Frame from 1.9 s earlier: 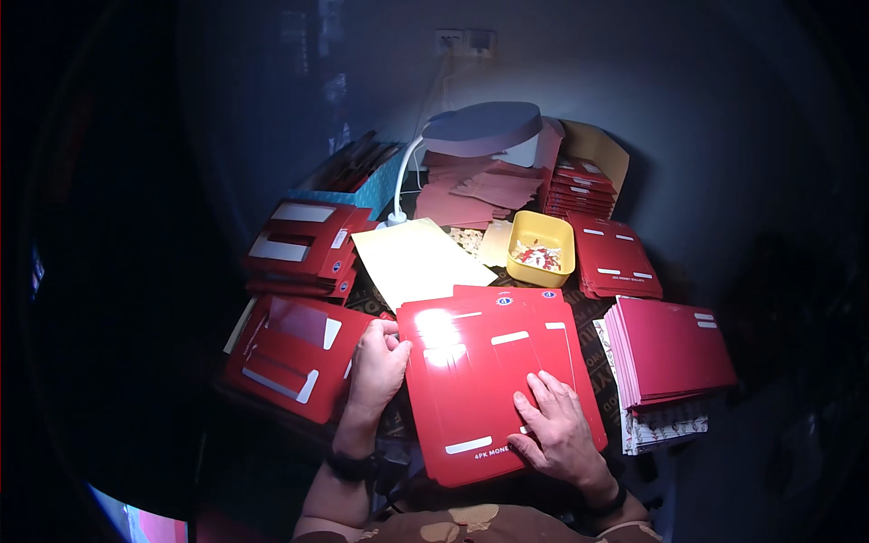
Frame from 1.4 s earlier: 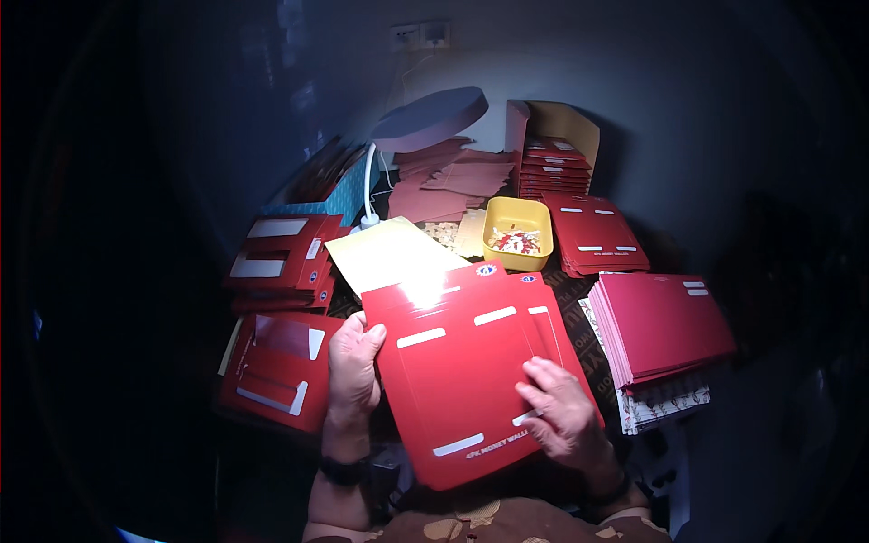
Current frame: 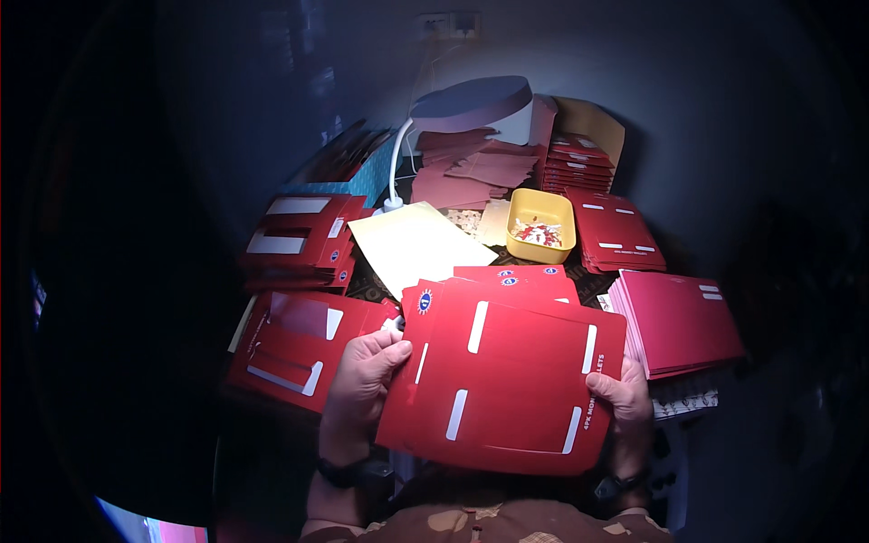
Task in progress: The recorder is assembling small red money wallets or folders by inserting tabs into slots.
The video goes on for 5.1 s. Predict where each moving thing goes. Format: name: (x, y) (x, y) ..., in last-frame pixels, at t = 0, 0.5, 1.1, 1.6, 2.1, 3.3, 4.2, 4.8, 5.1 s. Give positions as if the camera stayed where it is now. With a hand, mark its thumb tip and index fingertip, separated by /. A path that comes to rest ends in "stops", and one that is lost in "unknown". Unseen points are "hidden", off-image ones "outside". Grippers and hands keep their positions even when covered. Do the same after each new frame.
red money wallet sleeve: (505, 380) (521, 361) (544, 368) (545, 366) (537, 367) (458, 365) (660, 199) (625, 222) (619, 227)
left hand: (403, 339)/(420, 341) (429, 335)/(439, 342) (449, 345)/(461, 354) (460, 348)/(469, 361) (458, 353)/(466, 358) (362, 329)/(376, 325) (372, 308)/(390, 312) stops
right hand: (596, 372)/(590, 346) (521, 391)/(518, 362) (468, 378)/(480, 354) (474, 367)/(482, 359) (468, 355)/(475, 360) (521, 262)/(528, 280) (692, 197)/(681, 191) (668, 225)/(668, 218) (669, 227)/(670, 217)

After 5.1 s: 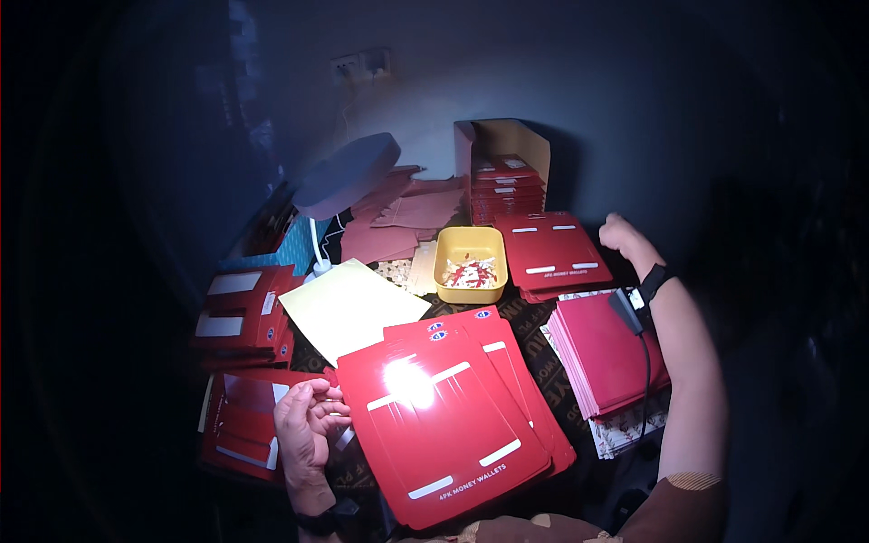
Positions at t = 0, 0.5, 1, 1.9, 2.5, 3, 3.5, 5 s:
red money wallet sleeve: (441, 421) (441, 421) (441, 421) (441, 421) (434, 433) (409, 401) (435, 402) (480, 420)
left hand: (303, 385)/(321, 387) (297, 388)/(315, 390) (288, 390)/(305, 391) (345, 384)/(343, 375) (343, 378)/(338, 372) (297, 380)/(302, 377) (309, 412)/(315, 397) (380, 424)/(393, 430)
right hand: (607, 235)/(607, 223) (543, 282)/(527, 288) (515, 309)/(521, 292) (476, 463)/(480, 420) (472, 486)/(464, 450) (523, 441)/(548, 381) (534, 399)/(530, 365) (398, 451)/(405, 427)

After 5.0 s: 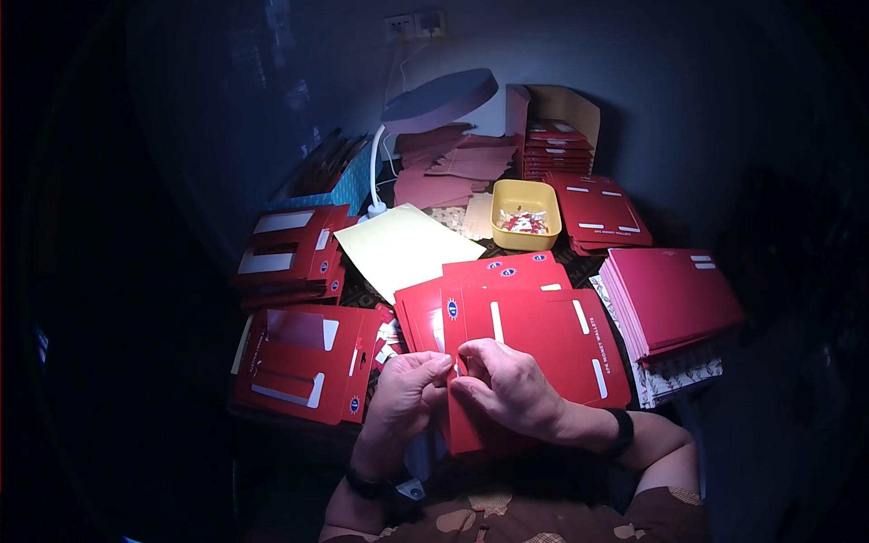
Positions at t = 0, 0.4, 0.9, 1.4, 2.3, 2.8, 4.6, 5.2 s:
red money wallet sleeve: (538, 358) (540, 358) (545, 361) (545, 362) (513, 354) (475, 368) (616, 204) (601, 209)
left hand: (441, 355)/(453, 363) (447, 354)/(460, 362) (458, 355)/(466, 363) (459, 353)/(463, 360) (430, 344)/(437, 341) (382, 355)/(393, 338) (356, 316)/(375, 316) (363, 316)/(379, 316)
right hand: (459, 383)/(468, 358) (462, 376)/(473, 362) (469, 368)/(481, 361) (470, 365)/(478, 359) (510, 282)/(513, 284) (533, 189)/(532, 192) (665, 205)/(658, 205) (654, 205)/(652, 203)

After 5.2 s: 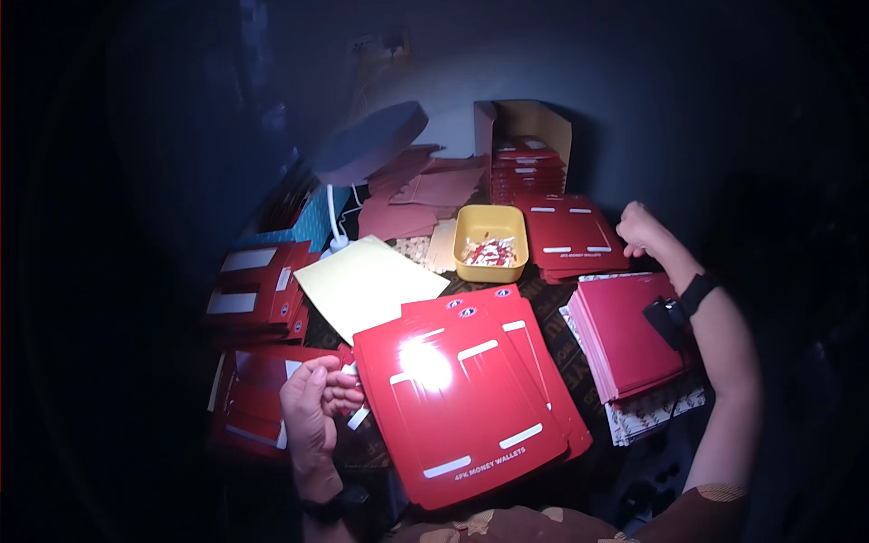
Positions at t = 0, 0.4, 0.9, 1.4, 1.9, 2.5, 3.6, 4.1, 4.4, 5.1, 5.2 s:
red money wallet sleeve: (462, 405) (462, 405) (461, 409) (464, 408) (458, 403) (456, 401) (483, 415) (484, 426) (486, 427) stops
left hand: (318, 365)/(335, 363) (357, 360)/(359, 342) (381, 372)/(365, 342) (383, 384)/(360, 352) (385, 403)/(360, 372) (359, 395)/(348, 385) (391, 423)/(393, 416) (386, 411)/(395, 416) (390, 411)/(402, 417) (400, 415)/(403, 424) (401, 416)/(402, 426)
right hand: (625, 227)/(624, 224) (512, 409)/(519, 380) (497, 484)/(498, 430) (507, 469)/(510, 428) (531, 419)/(513, 388) (461, 489)/(469, 426) (455, 437)/(447, 418) (413, 428)/(415, 412) (409, 426)/(416, 406) (419, 421)/(429, 421) (418, 424)/(428, 426)

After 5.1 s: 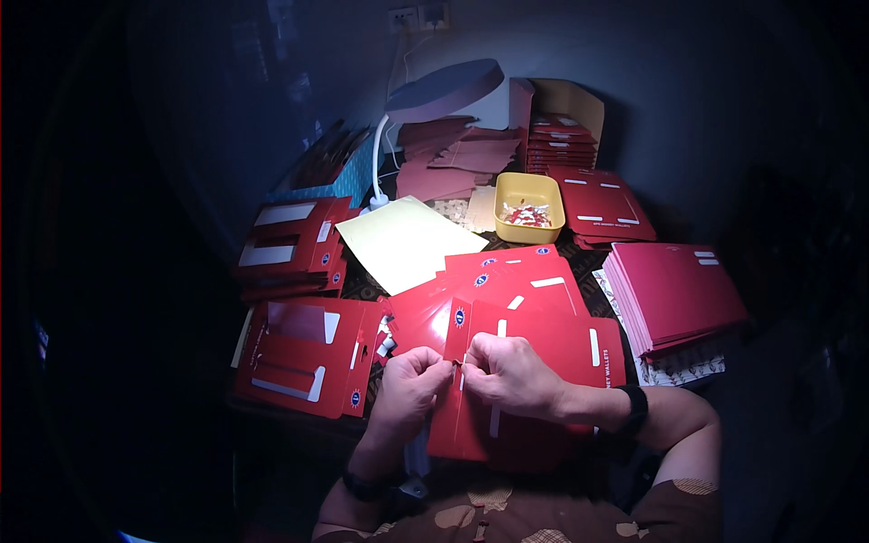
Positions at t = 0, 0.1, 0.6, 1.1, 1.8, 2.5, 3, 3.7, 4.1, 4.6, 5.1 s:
red money wallet sleeve: (532, 380) (532, 383) (518, 363) (501, 363) (477, 355) (624, 164) (607, 200) (599, 207) stops
red money wallet sleeve: (421, 315) (421, 315) (421, 315) (421, 315) (421, 315) (421, 315) (421, 315) (421, 315) (421, 315) (512, 366) (511, 365)
left hand: (446, 361)/(449, 371) (446, 363)/(447, 374) (431, 349)/(432, 364) (404, 354)/(413, 340) (367, 346)/(374, 322) (349, 318)/(359, 311) (350, 321)/(362, 316) (377, 326)/(383, 318) (418, 336)/(409, 319) (421, 343)/(412, 329) (412, 346)/(400, 339)
right hand: (467, 366)/(476, 368) (466, 370)/(474, 373) (458, 383)/(470, 379) (534, 186)/(536, 195) (504, 259)/(518, 275) (672, 161)/(657, 157) (659, 190)/(653, 189) (611, 203)/(598, 181) (524, 421)/(529, 358) (519, 444)/(528, 370) (520, 445)/(527, 373)

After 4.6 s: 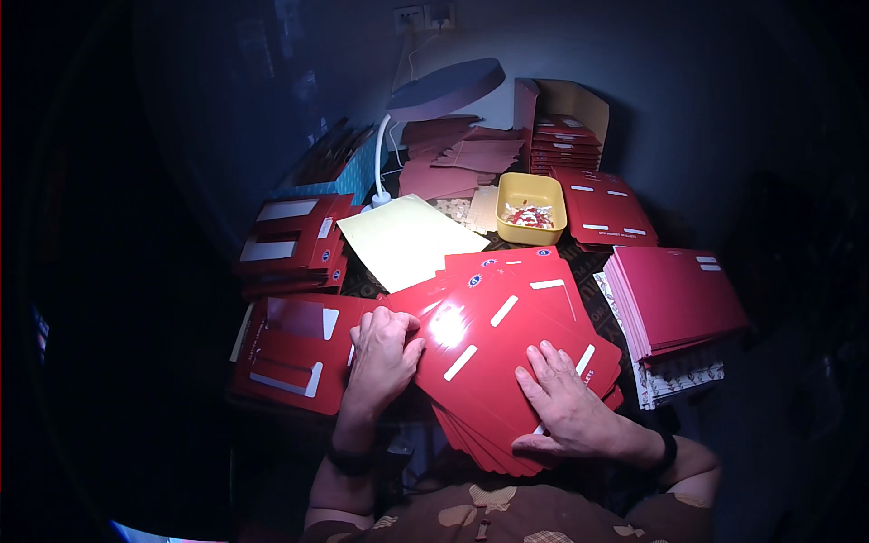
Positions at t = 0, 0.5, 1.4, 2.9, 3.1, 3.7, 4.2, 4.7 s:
red money wallet sleeve: (509, 367) (507, 366) (514, 382) (525, 393) (524, 394) (523, 396) (522, 399) (499, 371)
left hand: (420, 341)/(411, 326) (411, 344)/(398, 337) (442, 360)/(451, 347) (459, 351)/(473, 365) (455, 352)/(468, 366) (456, 347)/(465, 358) (459, 343)/(463, 357) (422, 345)/(427, 336)
right hand: (514, 445)/(526, 371) (516, 447)/(525, 375) (516, 458)/(496, 387) (472, 372)/(472, 354) (471, 374)/(467, 358) (479, 350)/(479, 348) (473, 367)/(469, 366) (525, 169)/(520, 180)

